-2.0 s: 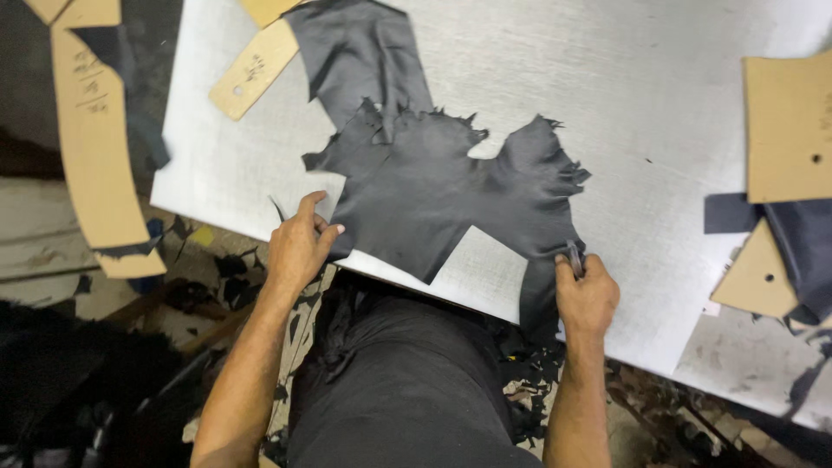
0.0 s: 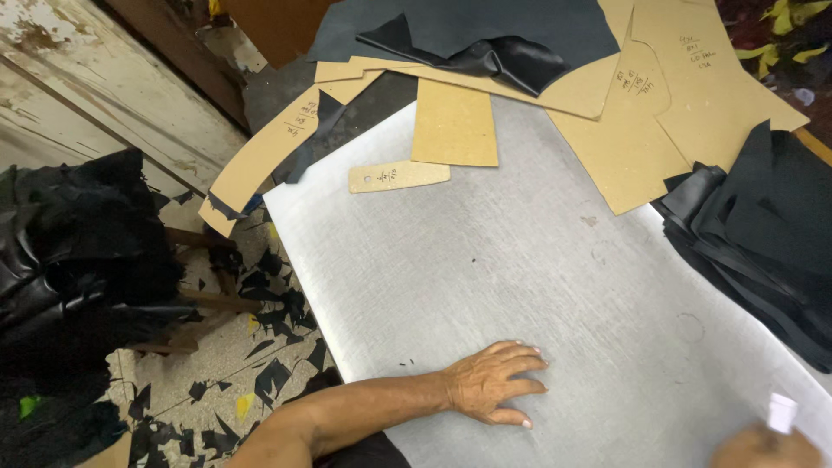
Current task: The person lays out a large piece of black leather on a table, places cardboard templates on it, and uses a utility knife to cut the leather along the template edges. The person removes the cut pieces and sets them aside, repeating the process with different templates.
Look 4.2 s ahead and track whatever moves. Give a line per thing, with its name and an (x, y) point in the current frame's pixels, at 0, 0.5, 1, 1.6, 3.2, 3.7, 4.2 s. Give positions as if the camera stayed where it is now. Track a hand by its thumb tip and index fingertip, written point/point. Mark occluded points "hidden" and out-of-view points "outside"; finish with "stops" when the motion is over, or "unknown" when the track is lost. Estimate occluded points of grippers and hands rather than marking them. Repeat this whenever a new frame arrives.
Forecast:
long black leather piece: hidden hidden hidden hidden (5, 275) (52, 258) hidden
slim metal utility knife: (780, 416) (287, 273) (194, 310) (290, 306) hidden hidden hidden
right hand: (717, 390)/(736, 385) (304, 273)/(308, 274) (199, 309)/(208, 305) (274, 307)/(285, 308) (27, 287)/(36, 281) (68, 274)/(78, 274) unknown

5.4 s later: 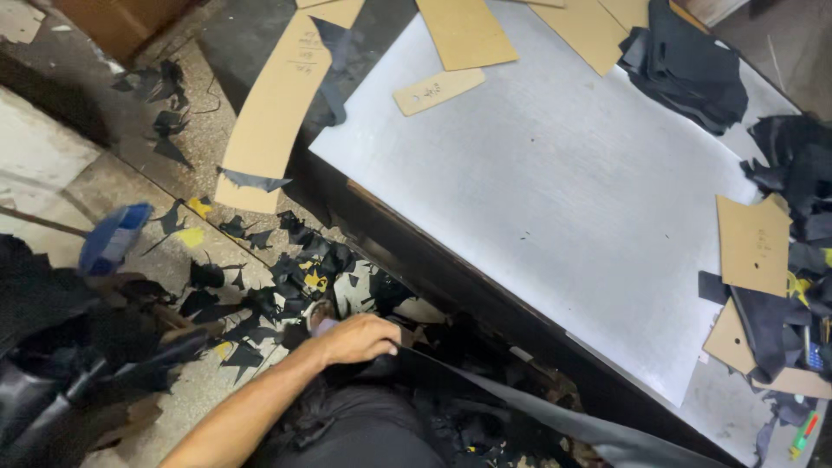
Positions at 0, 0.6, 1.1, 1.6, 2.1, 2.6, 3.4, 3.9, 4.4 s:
long black leather piece: (559, 419) (462, 168) (458, 214) (478, 218) (480, 237) (560, 184) (549, 175) (638, 155) (486, 171)
slim metal utility knife: hidden (728, 315) (680, 343) (685, 335) (725, 422) (804, 324) (698, 326) (720, 322) (745, 317)
left hand: (396, 347)/(395, 340) (409, 141)/(420, 134) (354, 133)/(333, 113) (357, 136)/(344, 131) (336, 152)/(339, 143) (443, 15)/(448, 12) (443, 35)/(442, 41) unknown
right hand: (738, 412)/(732, 408) (718, 318)/(719, 315) (655, 345)/(675, 332) (654, 331)/(662, 329) (687, 420)/(692, 421) (776, 320)/(795, 323) (668, 330)/(673, 345) (828, 260)/(825, 266) (708, 315)/(710, 321)

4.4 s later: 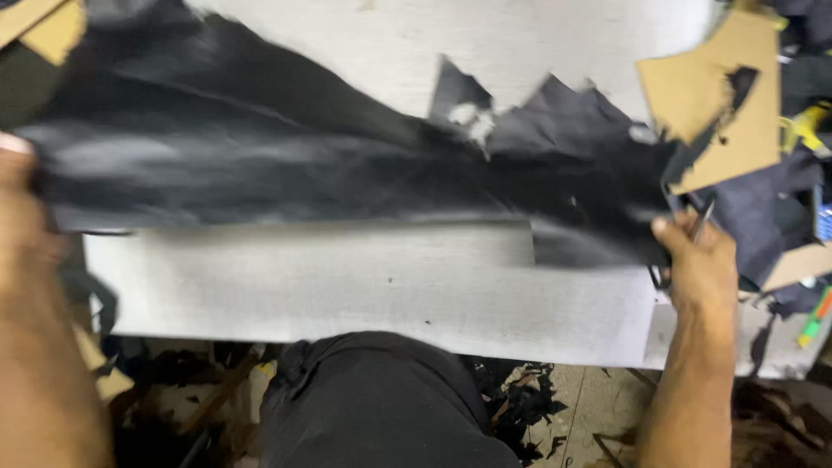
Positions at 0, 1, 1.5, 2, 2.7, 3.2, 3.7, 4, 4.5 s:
long black leather piece: (325, 162) (331, 239) (348, 244) (351, 238) (363, 221) (329, 238) (323, 233) (323, 233) (329, 227)
slim metal utility knife: (701, 221) (612, 304) (643, 323) hidden hidden (705, 258) stops
yellow rectangular cardboard template: (49, 29) (49, 29) (49, 29) (49, 29) (49, 29) (49, 29) (91, 29) (127, 9) (207, 50)
right hand: (659, 220)/(665, 223) (594, 299)/(607, 318) (611, 315)/(613, 304) (627, 256)/(641, 242) (675, 226)/(689, 221) (368, 238)/(384, 189) (385, 190)/(415, 141) (389, 195)/(417, 149) (397, 192)/(428, 144)

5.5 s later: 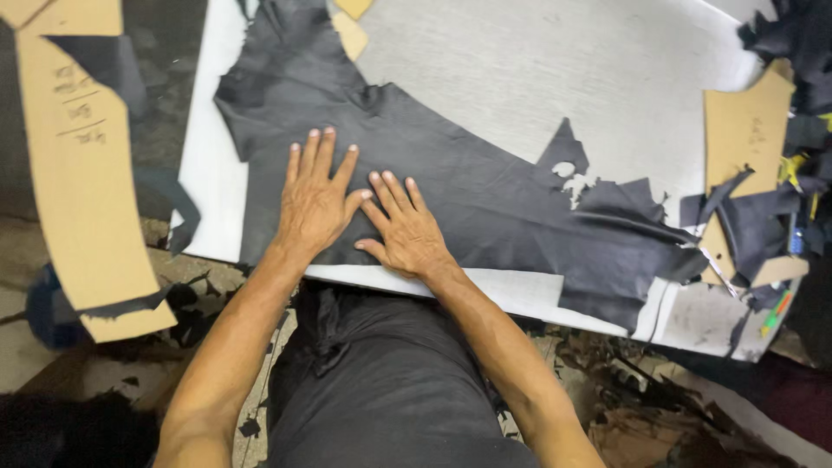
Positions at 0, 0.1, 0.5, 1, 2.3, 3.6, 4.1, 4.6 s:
long black leather piece: (435, 189) (429, 186) (414, 172) stops
long notched cardboard template: outside outside outside outside (629, 37) (422, 226) (441, 230) (396, 213)
left hand: (367, 191)/(349, 143) (372, 190)/(350, 137) (378, 123)/(357, 62) (377, 149)/(356, 95) (242, 79)/(235, 44) (260, 265)/(255, 236) (233, 257)/(224, 235) (291, 198)/(269, 195)
right hand: (357, 240)/(369, 186) (406, 222)/(429, 171) (488, 122)/(513, 82) outside (666, 119)/(676, 85) (517, 290)/(525, 277) (534, 287)/(540, 276) (631, 239)/(648, 230)

